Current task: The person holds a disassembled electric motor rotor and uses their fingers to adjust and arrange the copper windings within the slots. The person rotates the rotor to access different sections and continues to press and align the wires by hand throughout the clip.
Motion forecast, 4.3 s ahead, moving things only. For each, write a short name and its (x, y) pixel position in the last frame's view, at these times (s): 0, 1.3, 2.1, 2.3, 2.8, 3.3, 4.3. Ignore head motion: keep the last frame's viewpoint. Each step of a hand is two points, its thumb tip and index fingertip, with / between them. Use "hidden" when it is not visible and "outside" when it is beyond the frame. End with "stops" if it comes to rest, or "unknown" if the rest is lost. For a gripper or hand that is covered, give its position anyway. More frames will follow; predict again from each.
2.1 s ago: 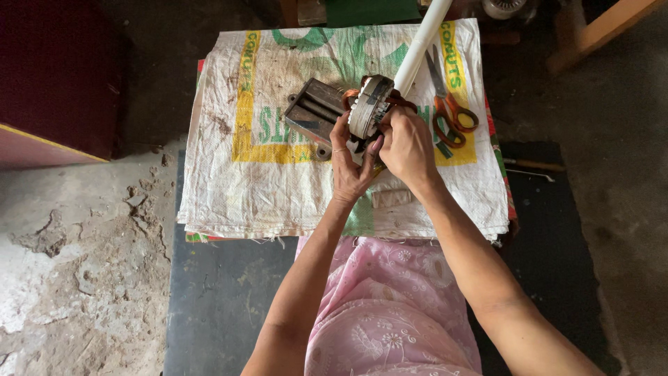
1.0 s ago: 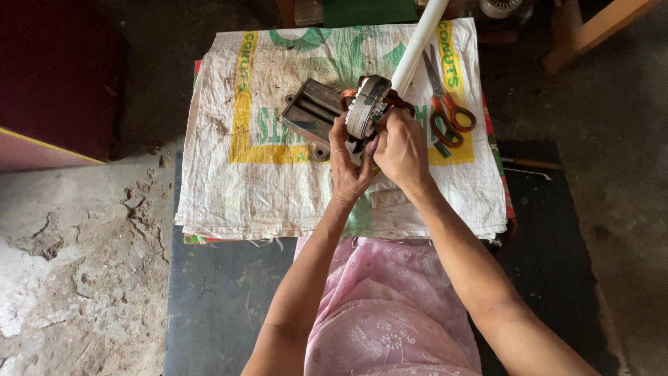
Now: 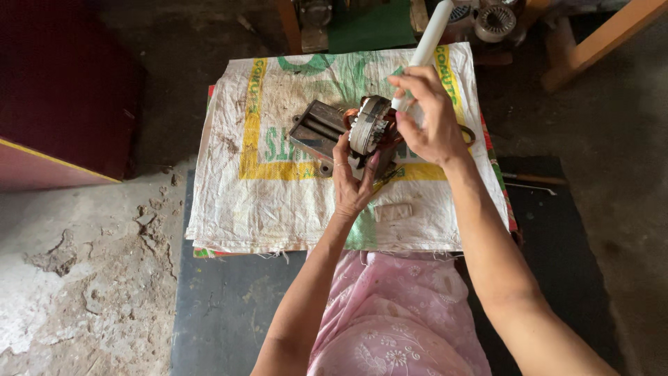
left hand: (375, 156)/(348, 131) (369, 156)/(353, 132) (369, 154)/(360, 133) (366, 155)/(358, 134) stops
right hand: (401, 108)/(393, 83) (390, 113)/(372, 98) (383, 114)/(367, 97) (381, 118)/(366, 103) (377, 118)/(358, 102) (455, 103)/(439, 96) (391, 144)/(398, 142)

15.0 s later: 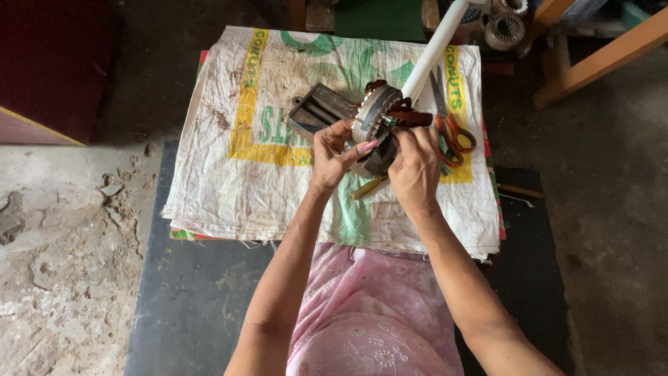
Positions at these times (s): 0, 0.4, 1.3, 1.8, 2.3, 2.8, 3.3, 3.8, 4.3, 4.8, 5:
left hand: (373, 147)/(369, 128) (372, 147)/(367, 130) (373, 146)/(368, 128) (373, 145)/(368, 128) (371, 144)/(367, 128) (371, 145)/(366, 130) (370, 144)/(366, 127) (371, 138)/(369, 127) (372, 128)/(372, 115) stops
right hand: (406, 144)/(397, 131) (412, 133)/(405, 132) (410, 138)/(402, 132) (405, 142)/(403, 137) (403, 140)/(400, 131) (408, 141)/(397, 132) (398, 138)/(393, 132) (414, 143)/(415, 128) (408, 140)/(404, 121) (411, 136)/(403, 119) (409, 137)/(400, 127)

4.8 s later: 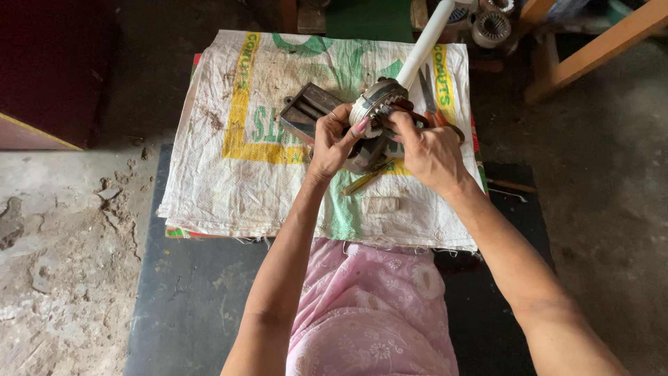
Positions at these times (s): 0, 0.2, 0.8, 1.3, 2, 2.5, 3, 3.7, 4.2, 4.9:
left hand: (366, 123)/(367, 114) (367, 124)/(367, 117) (368, 123)/(367, 115) (367, 124)/(366, 113) (367, 125)/(365, 114) (367, 126)/(364, 114) (365, 122)/(364, 108) (373, 129)/(362, 115) (377, 137)/(366, 114) (374, 137)/(365, 119)
right hand: (402, 130)/(394, 113) (401, 131)/(392, 121) (396, 124)/(394, 128) (400, 132)/(395, 113) (403, 132)/(393, 118) (401, 130)/(386, 114) (397, 131)/(393, 109) (399, 126)/(390, 107) (403, 122)/(392, 118) (398, 123)/(387, 114)

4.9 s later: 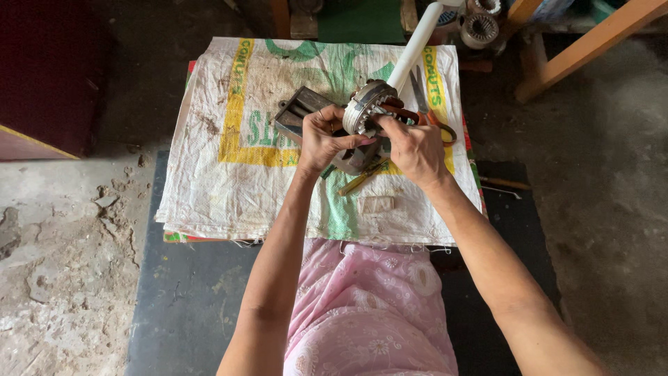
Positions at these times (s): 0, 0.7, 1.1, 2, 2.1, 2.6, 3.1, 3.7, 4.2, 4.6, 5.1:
right hand: (389, 124)/(377, 116) (388, 124)/(380, 121) (407, 140)/(399, 123) (379, 139)/(380, 137) (383, 139)/(381, 137) (388, 130)/(384, 127) (391, 131)/(382, 126) (390, 132)/(382, 127) (382, 143)/(380, 133) stops

